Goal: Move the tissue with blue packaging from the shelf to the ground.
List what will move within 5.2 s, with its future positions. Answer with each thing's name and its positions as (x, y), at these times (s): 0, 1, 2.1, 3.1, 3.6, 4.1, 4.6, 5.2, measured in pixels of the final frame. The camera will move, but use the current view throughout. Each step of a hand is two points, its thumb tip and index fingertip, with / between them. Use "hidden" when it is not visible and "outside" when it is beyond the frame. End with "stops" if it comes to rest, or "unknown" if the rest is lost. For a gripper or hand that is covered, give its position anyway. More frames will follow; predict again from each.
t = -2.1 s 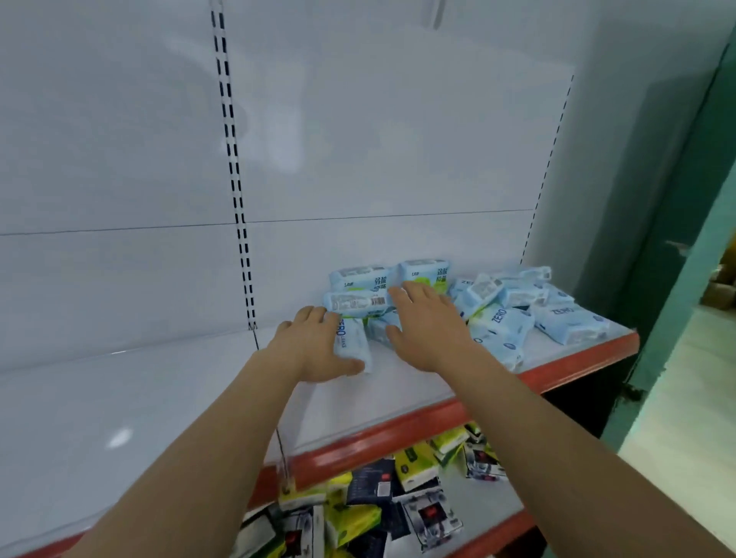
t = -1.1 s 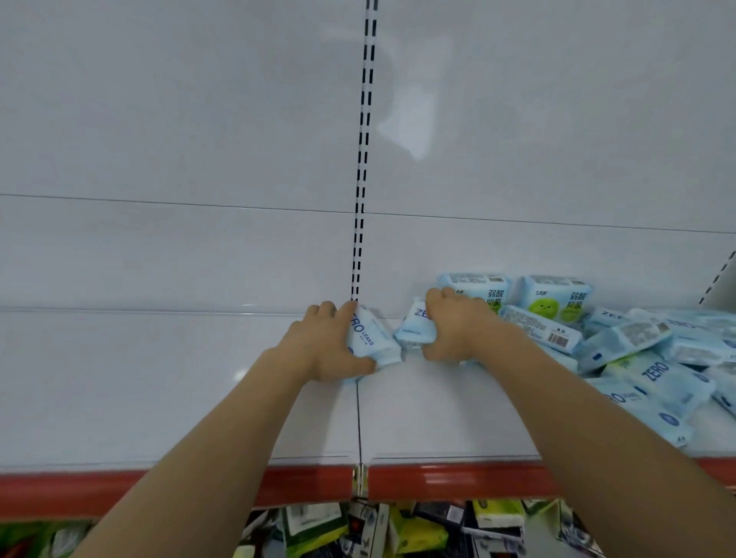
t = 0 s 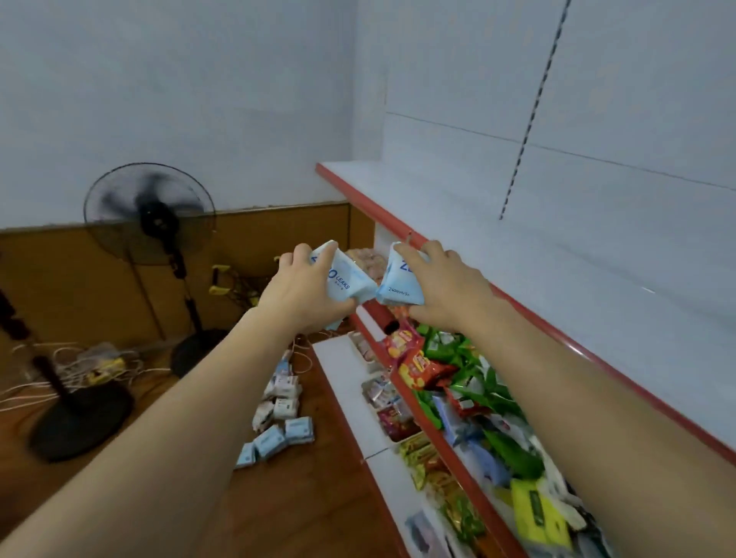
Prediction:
light blue ZERO tissue packs: (342, 276) (197, 352) (215, 462) (181, 358) hidden hidden hidden hidden
light blue ZERO tissue packs: (403, 276) (227, 343) (228, 445) (213, 387) (213, 387) hidden hidden hidden
left hand: (361, 293)/(332, 236) (210, 371)/(187, 345) (220, 471)/(211, 448) (193, 313)/(183, 302) (191, 229)/(182, 220) (261, 170)/(258, 157) (413, 183)/(421, 161) outside
right hand: (408, 306)/(397, 241) (235, 360)/(228, 325) (223, 452)/(233, 430) (197, 311)/(208, 301) (200, 232)/(211, 220) (271, 181)/(296, 172) (432, 198)/(475, 179) outside

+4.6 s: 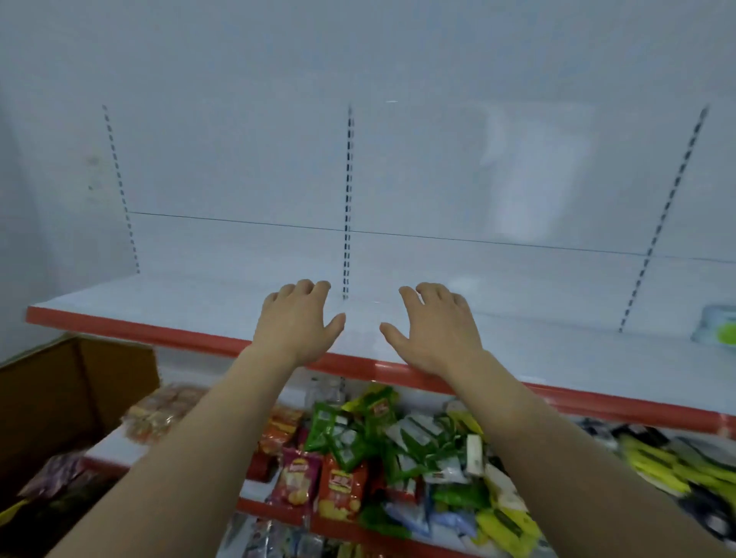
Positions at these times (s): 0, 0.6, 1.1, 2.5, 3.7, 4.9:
light blue ZERO tissue packs: hidden hidden outside outside (577, 376) outside
light blue ZERO tissue packs: hidden outside outside outside (571, 359) outside
left hand: (343, 309)/(326, 281) (674, 345)/(646, 311) outside outside (562, 401)/(517, 325) outside
right hand: (385, 319)/(404, 285) outside outside outside (576, 390)/(539, 324) outside

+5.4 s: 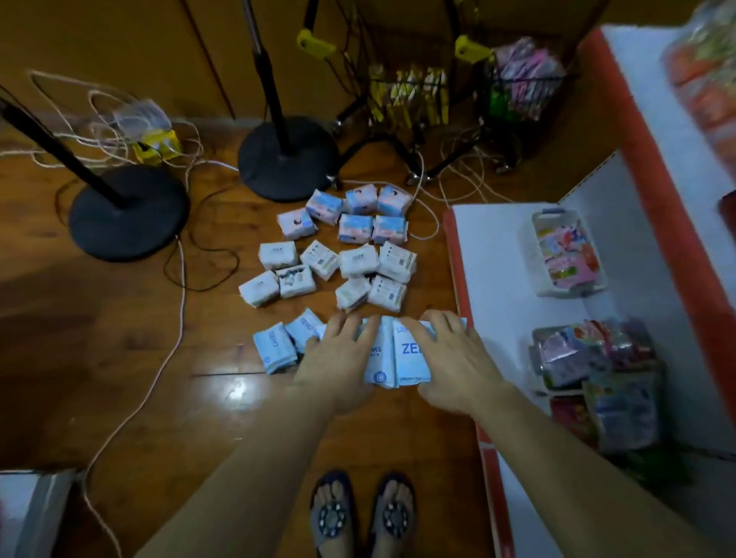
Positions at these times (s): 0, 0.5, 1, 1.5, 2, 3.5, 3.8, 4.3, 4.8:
light blue ZERO tissue packs: (375, 352) (368, 372) stops
light blue ZERO tissue packs: (414, 351) (392, 370) (391, 373) (399, 374) stops
left hand: (378, 375)/(374, 308) (373, 383)/(370, 346) (369, 383)/(367, 357) (383, 370)/(370, 336) (433, 211)/(404, 145) unknown
right hand: (419, 379)/(405, 312) (394, 383)/(387, 347) (392, 388)/(391, 359) (400, 368)/(409, 335) (464, 227)/(490, 167) unknown

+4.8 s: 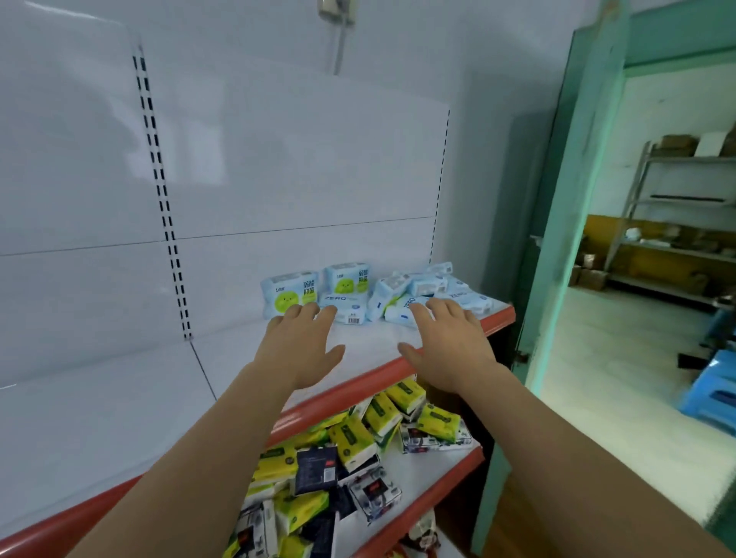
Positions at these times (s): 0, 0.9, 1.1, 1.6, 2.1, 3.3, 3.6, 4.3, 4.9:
light blue ZERO tissue packs: (345, 308) (350, 310) (332, 321) (318, 335) (294, 325) hidden hidden hidden hidden
light blue ZERO tissue packs: (388, 295) (380, 297) (364, 301) (354, 319) (330, 312) hidden hidden hidden hidden
left hand: (344, 340)/(333, 302) (356, 323)/(337, 291) (342, 333)/(318, 310) (328, 352)/(304, 324) (303, 344)/(275, 306) unknown
right hand: (401, 340)/(414, 304) (387, 302)/(386, 285) (373, 305)/(370, 287) (361, 330)/(341, 305) (336, 332)/(312, 288) unknown

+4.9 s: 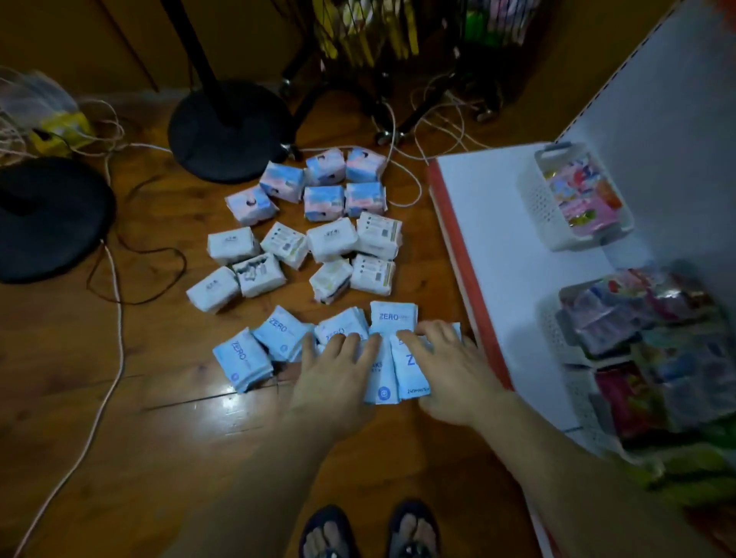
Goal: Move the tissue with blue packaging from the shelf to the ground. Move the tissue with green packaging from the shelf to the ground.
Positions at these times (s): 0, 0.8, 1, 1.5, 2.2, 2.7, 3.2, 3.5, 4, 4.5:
light blue ZERO tissue packs: (376, 370) (368, 375) (358, 378) stops
light blue ZERO tissue packs: (414, 365) (396, 367) (402, 369) stops
left hand: (378, 394)/(377, 325) (375, 386)/(361, 346) (373, 394)/(354, 351) (658, 8)/outside unknown
right hand: (418, 388)/(398, 324) (395, 378)/(394, 338) (404, 370)/(406, 323) outside unknown

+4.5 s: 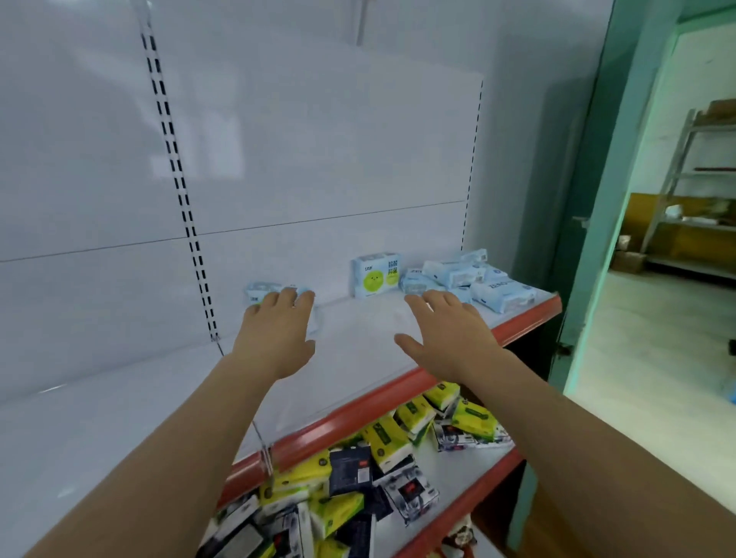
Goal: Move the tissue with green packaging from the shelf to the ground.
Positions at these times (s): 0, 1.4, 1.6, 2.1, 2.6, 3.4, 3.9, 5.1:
tissue pack with green smiley: (276, 297) (312, 297) (319, 312) (309, 320) (146, 392) hidden hidden hidden
tissue pack with green smiley: (376, 275) (369, 281) (370, 289) (360, 298) (207, 354) hidden hidden hidden
left hand: (313, 335)/(308, 290) (323, 314)/(310, 273) (335, 324)/(315, 285) (321, 333)/(301, 287) (164, 422)/(123, 341) unknown
right hand: (398, 330)/(410, 292) (365, 286)/(357, 265) (365, 285)/(350, 270) (374, 314)/(346, 290) (236, 386)/(161, 324) unknown

